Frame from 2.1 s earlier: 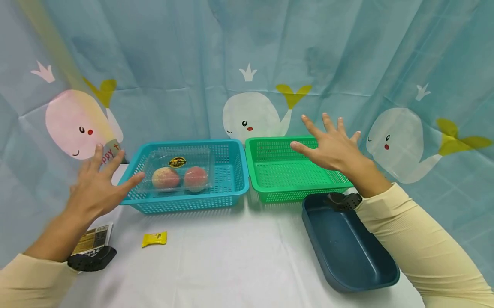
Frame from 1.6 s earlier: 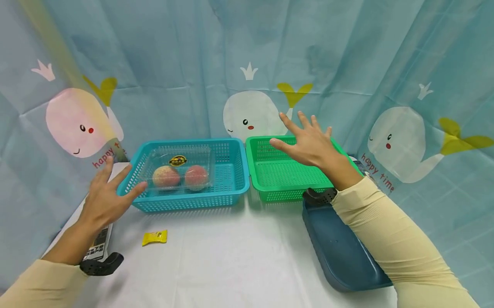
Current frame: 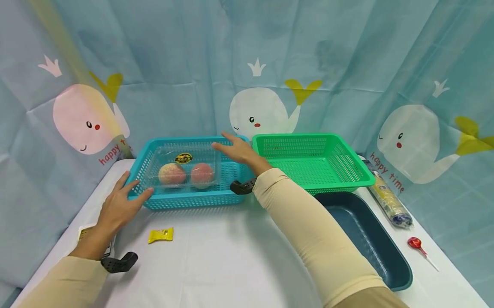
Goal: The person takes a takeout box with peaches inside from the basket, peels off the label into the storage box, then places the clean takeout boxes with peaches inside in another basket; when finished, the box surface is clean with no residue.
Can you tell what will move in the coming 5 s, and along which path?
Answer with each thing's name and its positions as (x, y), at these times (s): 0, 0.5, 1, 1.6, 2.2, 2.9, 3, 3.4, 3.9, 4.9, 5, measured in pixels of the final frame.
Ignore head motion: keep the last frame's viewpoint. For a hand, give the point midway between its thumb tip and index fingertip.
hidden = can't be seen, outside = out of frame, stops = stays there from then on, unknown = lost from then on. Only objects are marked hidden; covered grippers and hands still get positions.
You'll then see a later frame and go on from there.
clear plastic takeout box with two peaches: (185, 168) (185, 168) (185, 167) (192, 163) (202, 157) (235, 185) (238, 193) (249, 222) (249, 234) (252, 236) (252, 236)
black and yellow sticker label: (184, 157) (184, 157) (183, 157) (192, 151) (203, 142) (236, 171) (240, 179) (249, 206) (248, 220) (251, 224) (251, 224)
right hand: (211, 138) (204, 152) (200, 156) (212, 150) (231, 143) (270, 171) (275, 178) (284, 205) (280, 218) (279, 224) (279, 224)

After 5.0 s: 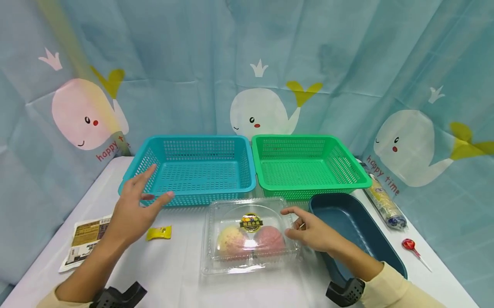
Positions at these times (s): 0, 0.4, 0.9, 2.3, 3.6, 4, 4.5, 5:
black and yellow sticker label: (251, 223) (251, 223) (251, 223) (251, 223) (250, 223) (251, 223) (270, 205) (306, 205)
left hand: (155, 179) (184, 197) (208, 217) (216, 228) stops
right hand: (278, 223) (277, 224) (277, 224) (254, 206) (246, 217) (248, 217) (266, 198) (302, 198)

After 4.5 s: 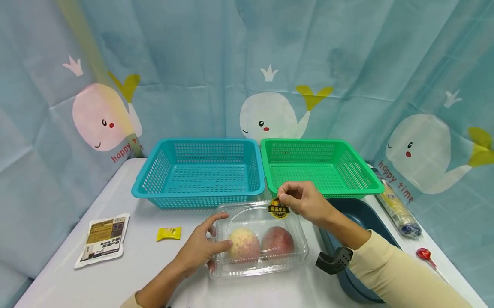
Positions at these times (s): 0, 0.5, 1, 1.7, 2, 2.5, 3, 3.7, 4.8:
clear plastic takeout box with two peaches: (259, 239) (260, 238) (259, 238) (259, 238) (260, 238) (259, 238) (260, 239) (260, 238) (264, 225)
black and yellow sticker label: (279, 208) (315, 209) (340, 224) (348, 242) stops
left hand: (225, 231) (226, 231) (225, 232) (225, 232) (225, 232) (225, 232) (225, 232) (225, 231) (215, 218)
right hand: (275, 201) (312, 202) (335, 218) (343, 235) (340, 236) (342, 216) (352, 183) (360, 174) (363, 184)

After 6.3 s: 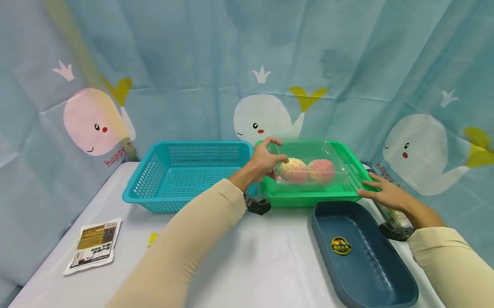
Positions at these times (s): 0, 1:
clear plastic takeout box with two peaches: (307, 164) (319, 175)
left hand: (281, 152) (290, 169)

